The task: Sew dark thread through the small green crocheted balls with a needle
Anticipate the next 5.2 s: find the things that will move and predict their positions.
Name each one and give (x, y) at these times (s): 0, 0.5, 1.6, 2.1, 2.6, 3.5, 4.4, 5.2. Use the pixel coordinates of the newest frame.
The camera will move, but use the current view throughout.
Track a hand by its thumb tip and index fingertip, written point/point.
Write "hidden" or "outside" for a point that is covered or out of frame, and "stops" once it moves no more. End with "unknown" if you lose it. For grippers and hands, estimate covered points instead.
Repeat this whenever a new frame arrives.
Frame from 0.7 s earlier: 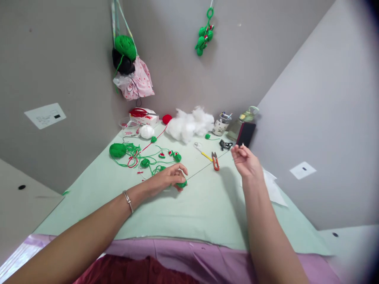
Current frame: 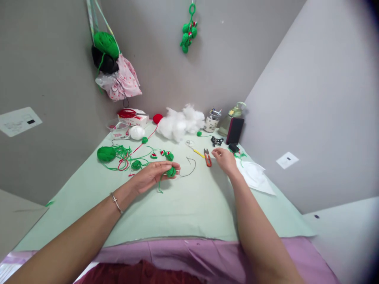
orange thread snips: (208, 158) (207, 157) (178, 163) (178, 163) (178, 166) (182, 188) stops
needle with dark thread: (193, 167) (191, 168) (179, 167) (179, 166) (185, 160) (181, 168) (175, 166) (187, 163)
left hand: (173, 167)/(179, 167) (173, 171)/(178, 159) (173, 170)/(174, 155) (173, 171)/(174, 153) (174, 171)/(175, 154) (176, 179)/(183, 162) (171, 166)/(173, 164) (172, 168)/(175, 170)
right hand: (212, 154)/(211, 154) (212, 154)/(211, 155) (182, 164)/(178, 166) (182, 164)/(182, 171) (180, 168)/(179, 171) (182, 167)/(177, 156) (179, 168)/(177, 173) (173, 174)/(173, 181)

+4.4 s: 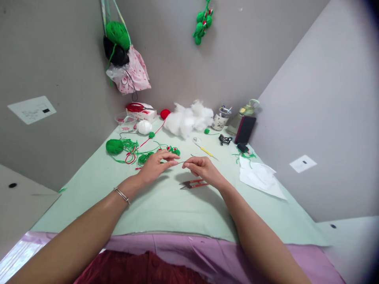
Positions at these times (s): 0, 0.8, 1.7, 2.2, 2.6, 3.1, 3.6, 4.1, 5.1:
needle with dark thread: (182, 163) (194, 160) (193, 158) (193, 158) (189, 157) (193, 158) (192, 157) (193, 158) (188, 144)
left hand: (178, 162)/(180, 160) (179, 164)/(182, 166) (179, 169)/(175, 172) (180, 165)/(175, 166) (174, 158)/(174, 157) (181, 161)/(180, 166) (178, 166)/(178, 169) (182, 165)/(173, 165) (159, 143)/(153, 140)
right hand: (186, 164)/(183, 170) (179, 170)/(179, 177) (182, 168)/(181, 176) (181, 168)/(180, 176) (185, 163)/(185, 170) (182, 166)/(181, 173) (183, 165)/(182, 172) (182, 166)/(182, 174) (219, 146)/(218, 149)

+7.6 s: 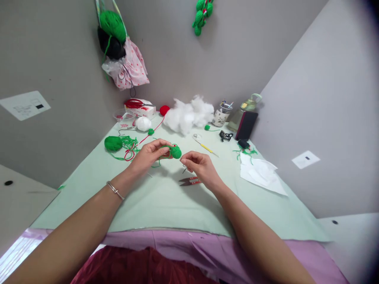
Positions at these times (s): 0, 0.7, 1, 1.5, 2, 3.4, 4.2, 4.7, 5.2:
small green crocheted ball: (176, 152) (176, 152) (173, 153) (177, 158) (179, 160) (180, 163) (178, 165) (178, 161) (176, 160)
needle with dark thread: (184, 166) (184, 167) (184, 168) (184, 168) (184, 169) (186, 166) (198, 158) (204, 156) (187, 162)
left hand: (171, 148)/(172, 147) (171, 147)/(169, 141) (173, 152)/(174, 148) (179, 160)/(178, 153) (180, 162)/(180, 155) (184, 169)/(183, 162) (181, 168)/(183, 157) (177, 158)/(186, 160) (180, 161)/(179, 158)
right hand: (181, 161)/(182, 163) (182, 159)/(182, 162) (182, 161)/(179, 160) (182, 162)/(182, 163) (183, 163)/(184, 163) (183, 158)/(184, 158) (215, 140)/(221, 144) (221, 138)/(224, 137) (185, 161)/(180, 171)

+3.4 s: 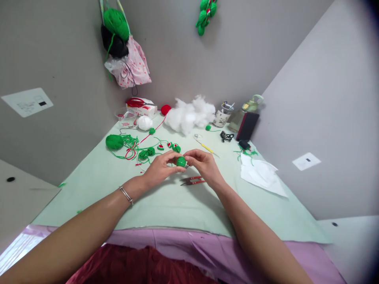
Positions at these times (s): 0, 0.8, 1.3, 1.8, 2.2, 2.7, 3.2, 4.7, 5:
small green crocheted ball: (181, 163) (180, 165) (180, 160) (178, 159) (176, 158) (182, 163) (176, 152) stops
needle with dark thread: (187, 166) (199, 158) (205, 156) (189, 161) (191, 152) (192, 163) (178, 160) (180, 162) (180, 163)
left hand: (185, 169)/(184, 161) (183, 167)/(185, 157) (179, 157)/(187, 160) (182, 160)/(181, 157) (181, 156)/(181, 156) (186, 165)/(184, 161) (179, 158)/(174, 149) stops
right hand: (185, 157)/(186, 158) (217, 140)/(223, 145) (222, 138)/(225, 138) (186, 160)/(181, 170) (195, 152)/(195, 157) (198, 147)/(199, 153) (182, 165)/(177, 171) (181, 160)/(181, 165) (182, 160)/(182, 165)

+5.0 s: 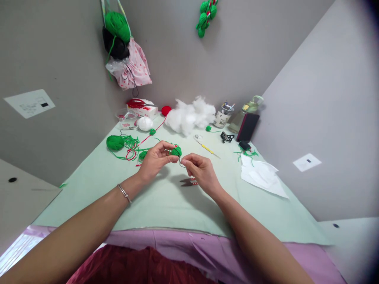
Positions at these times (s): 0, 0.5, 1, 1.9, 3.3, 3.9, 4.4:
small green crocheted ball: (176, 153) (177, 155) (180, 156) (179, 157) (183, 164) (182, 169) (179, 154)
needle with dark thread: (181, 163) (181, 165) (182, 164) (182, 166) (199, 161) (205, 166) (188, 165)
left hand: (180, 158)/(174, 150) (181, 158)/(174, 153) (183, 158)/(174, 156) (182, 160)/(181, 154) (185, 167)/(190, 161) (185, 173)/(186, 166) (178, 152)/(181, 150)
right hand: (182, 160)/(182, 166) (182, 159)/(181, 166) (182, 158)/(187, 163) (184, 159)/(183, 155) (214, 141)/(211, 141) (227, 141)/(221, 145) (193, 157)/(191, 160)

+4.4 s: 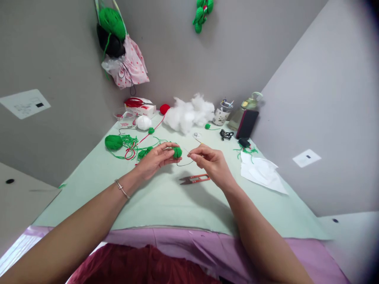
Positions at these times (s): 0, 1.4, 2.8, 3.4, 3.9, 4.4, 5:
needle with dark thread: (187, 163) (179, 165) stops
right hand: (191, 155)/(189, 158) (182, 160)/(180, 162) stops

